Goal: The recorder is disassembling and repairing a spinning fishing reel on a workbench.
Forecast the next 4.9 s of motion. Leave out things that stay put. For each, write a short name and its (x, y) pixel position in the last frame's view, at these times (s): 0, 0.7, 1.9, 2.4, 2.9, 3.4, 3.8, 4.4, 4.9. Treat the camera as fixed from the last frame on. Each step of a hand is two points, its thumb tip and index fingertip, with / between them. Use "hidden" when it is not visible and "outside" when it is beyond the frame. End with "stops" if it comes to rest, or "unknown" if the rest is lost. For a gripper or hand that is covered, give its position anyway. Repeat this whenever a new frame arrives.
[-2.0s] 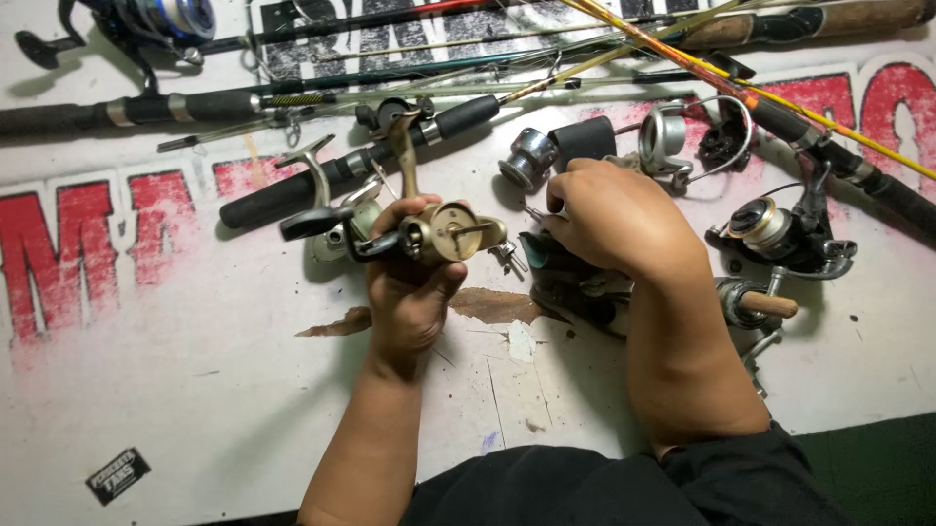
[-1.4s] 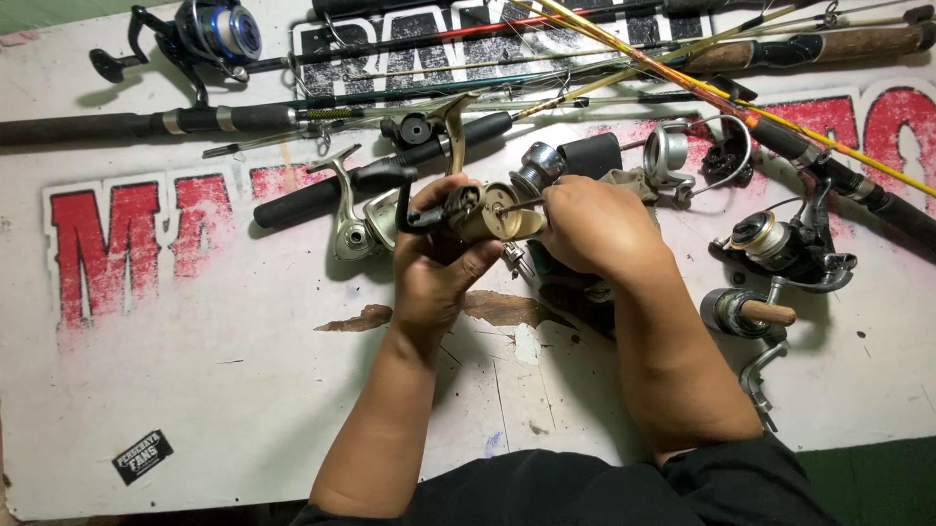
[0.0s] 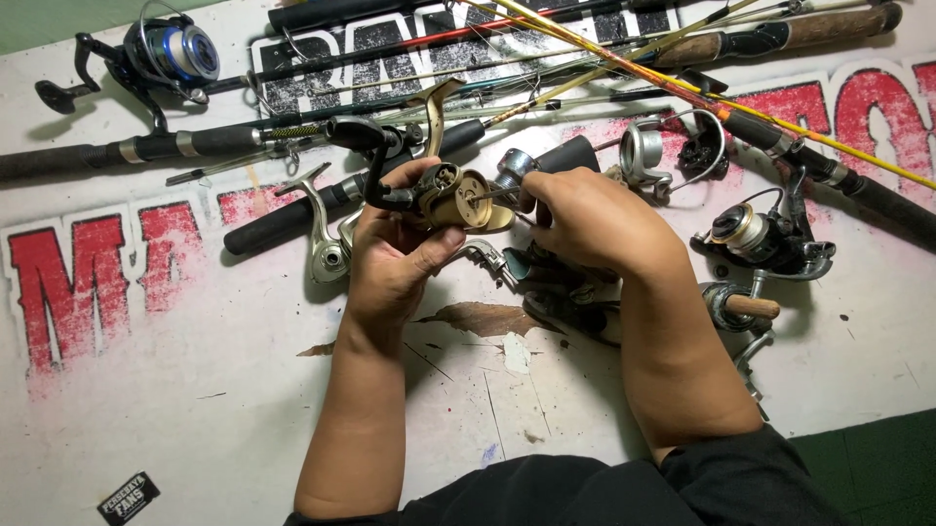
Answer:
gold spinning reel with black handle: (446, 197) (443, 198) (453, 209) (455, 210) (451, 212) (456, 216) stops
left hand: (461, 237)/(429, 163) (458, 236)/(424, 164) (450, 249)/(437, 175) (450, 253)/(441, 174) (459, 250)/(435, 180) (473, 255)/(446, 181) (465, 253)/(440, 177) (477, 257)/(449, 174) (470, 259)/(451, 177)
right hand: (539, 236)/(531, 209) (548, 262)/(538, 236) (501, 251)/(487, 172) (486, 247)/(479, 177) (491, 234)/(493, 182) (494, 228)/(493, 210) (478, 255)/(476, 177) stops

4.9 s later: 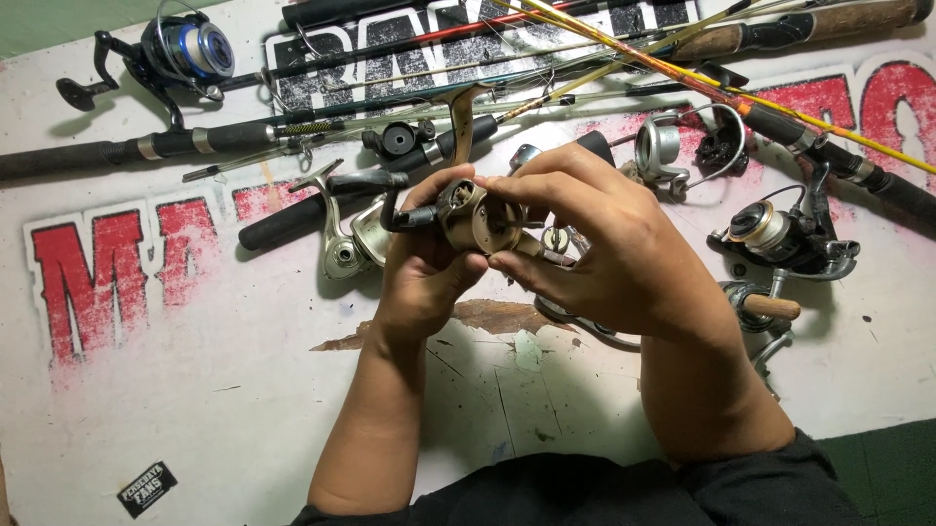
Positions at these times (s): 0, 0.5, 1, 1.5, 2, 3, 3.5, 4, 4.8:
gold spinning reel with black handle: (471, 216) (470, 219) (473, 220) (471, 218) (468, 218) (485, 215) (477, 226) (466, 235) (454, 212)
left hand: (481, 258)/(463, 174) (488, 262)/(463, 187) (484, 263)/(467, 184) (489, 261)/(465, 177) (501, 259)/(465, 173) (491, 267)/(459, 152) (489, 272)/(457, 169) (484, 282)/(453, 168) (458, 241)/(452, 184)
right hand: (491, 258)/(489, 178) (511, 238)/(515, 203) (508, 248)/(502, 188) (510, 234)/(509, 214) (510, 220)/(514, 207) (519, 240)/(517, 182) (507, 249)/(508, 177) (502, 254)/(485, 187) (514, 240)/(509, 191)

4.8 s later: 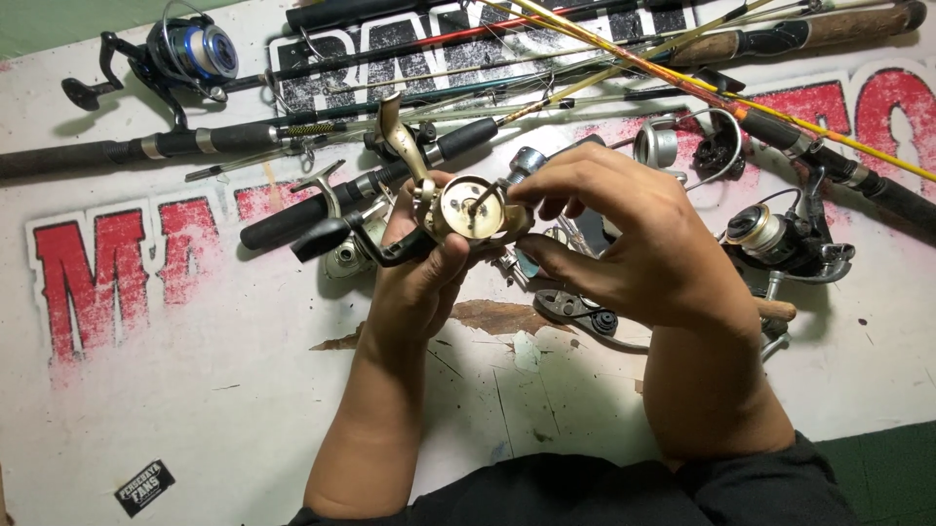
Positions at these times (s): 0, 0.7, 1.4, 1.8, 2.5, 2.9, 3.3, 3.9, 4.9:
gold spinning reel with black handle: (456, 212) (493, 225) (491, 236) (515, 218) (494, 218) (486, 228) (487, 226) (464, 212) (445, 198)
slim metal screwdriver: (579, 243) (579, 243) (579, 243) (579, 243) (579, 243) (579, 243) (579, 243) (579, 243) (575, 205)
left hand: (460, 240)/(454, 185) (512, 283)/(496, 171) (475, 219)/(486, 173) (505, 272)/(491, 165) (511, 264)/(486, 156) (488, 262)/(480, 159) (482, 255)/(470, 159) (464, 234)/(446, 155) (453, 230)/(423, 143)
right hand: (516, 240)/(511, 191) (532, 249)/(516, 187) (523, 275)/(507, 194) (552, 248)/(529, 177) (523, 252)/(521, 178) (509, 270)/(501, 182) (502, 273)/(493, 190) (562, 208)/(552, 175) (575, 213)/(577, 200)

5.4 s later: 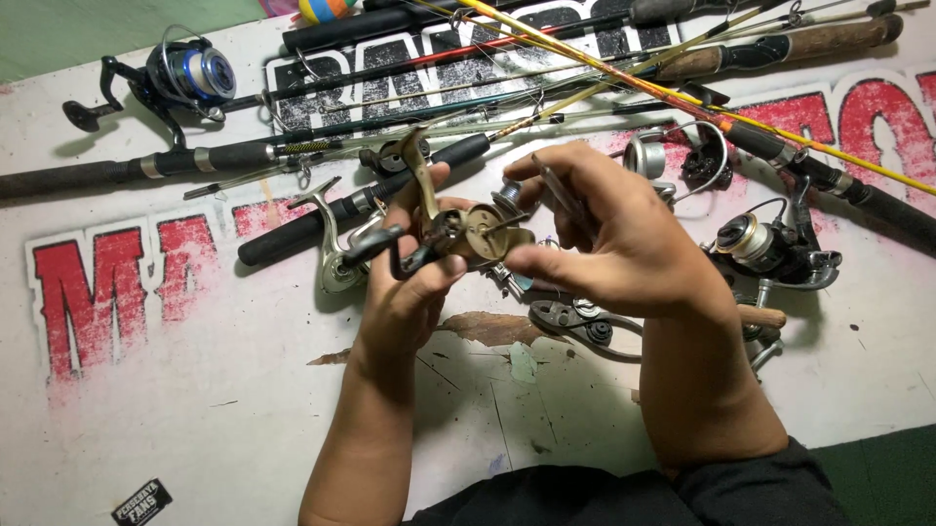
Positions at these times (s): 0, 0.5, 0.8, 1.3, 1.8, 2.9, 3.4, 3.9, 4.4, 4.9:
gold spinning reel with black handle: (465, 234) (483, 227) (476, 227) (456, 226) (488, 224) (496, 211) (494, 227) (485, 234) (478, 237) (468, 216)
slim metal screwdriver: (565, 197) (561, 196) (568, 204) (563, 197) (558, 190) (582, 176) (568, 182) (561, 205) (548, 213) (545, 194)
left hand: (455, 266)/(444, 173) (494, 278)/(462, 171) (480, 262)/(459, 173) (453, 267)/(433, 172) (493, 267)/(464, 172) (495, 257)/(454, 174) (487, 246)/(468, 170) (479, 255)/(447, 193) (483, 260)/(440, 193) (464, 254)/(425, 172)
right hand: (514, 271)/(514, 175) (503, 266)/(503, 200) (517, 265)/(504, 183) (504, 278)/(507, 236) (508, 262)/(504, 188) (526, 238)/(524, 166) (512, 272)/(508, 175) (496, 271)/(501, 194) (487, 265)/(488, 199) (482, 259)/(490, 171)

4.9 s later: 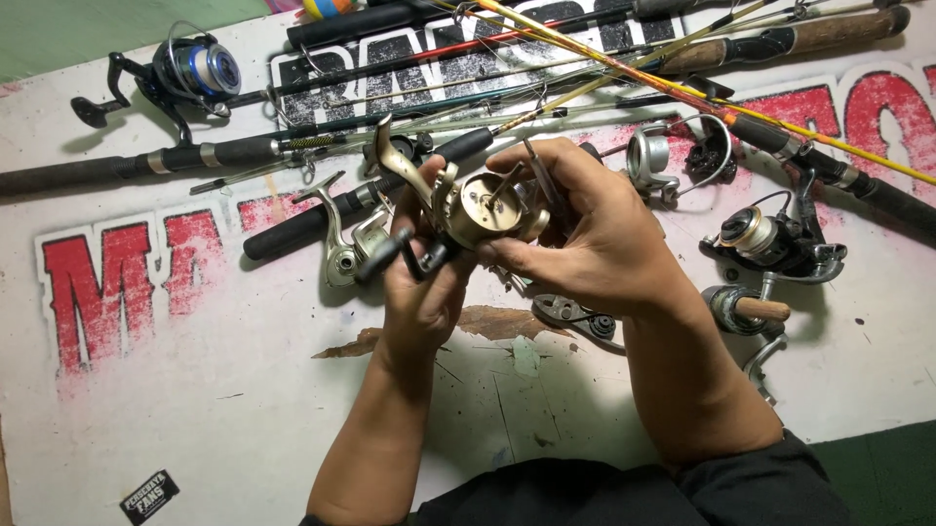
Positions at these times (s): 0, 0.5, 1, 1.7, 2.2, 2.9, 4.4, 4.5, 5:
gold spinning reel with black handle: (471, 209) (444, 216) (449, 240) (463, 246) (464, 241) (464, 230) stops
slim metal screwdriver: (547, 186) (561, 209) (603, 219) (552, 233) (585, 218) (562, 229) (543, 238) (543, 237) (554, 244)
left hand: (467, 247)/(428, 166) (441, 260)/(418, 162) (443, 309)/(419, 181) (494, 285)/(455, 190) (501, 279)/(454, 193) (497, 259)/(446, 194) (499, 246)/(434, 201) stops
right hand: (485, 252)/(493, 164) (492, 257)/(494, 215) (566, 237)/(552, 201) (499, 250)/(505, 235) (523, 249)/(513, 201) (503, 246)/(510, 218) (507, 232)/(517, 224) (513, 228)/(520, 224) (516, 223)/(524, 223)

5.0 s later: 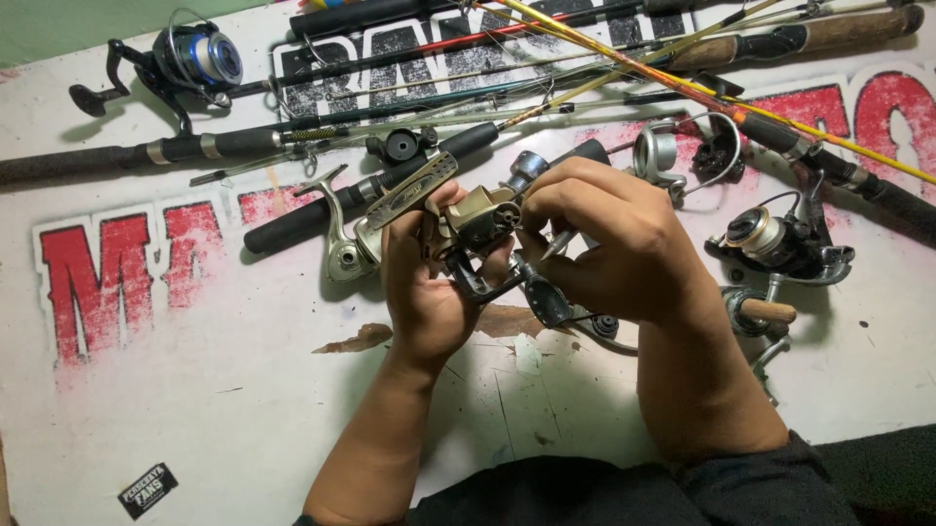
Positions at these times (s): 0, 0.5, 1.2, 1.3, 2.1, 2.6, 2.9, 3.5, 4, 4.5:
gold spinning reel with black handle: (471, 224) (470, 223) (469, 231) (461, 227) (458, 240) (456, 241) (448, 245) (454, 231) (435, 209) (432, 227)
slim metal screwdriver: (560, 243) (568, 239) (578, 226) (594, 205) (559, 208) (557, 224) (556, 251) (580, 232) (579, 238) (587, 239)
left hand: (503, 248)/(443, 192) (505, 247)/(444, 189) (504, 263)/(454, 184) (496, 252)/(451, 177) (471, 264)/(448, 180) (463, 265)/(444, 183) (449, 271)/(440, 182) (473, 262)/(455, 172) (438, 243)/(421, 158) (418, 264)/(422, 166)
right hand: (521, 221)/(529, 220) (513, 233)/(525, 222) (514, 225)/(522, 207) (540, 221)/(538, 180) (540, 246)/(531, 180) (570, 254)/(570, 222) (570, 275)/(547, 235) (577, 252)/(566, 222) (572, 256)/(559, 227) (590, 253)/(580, 232)

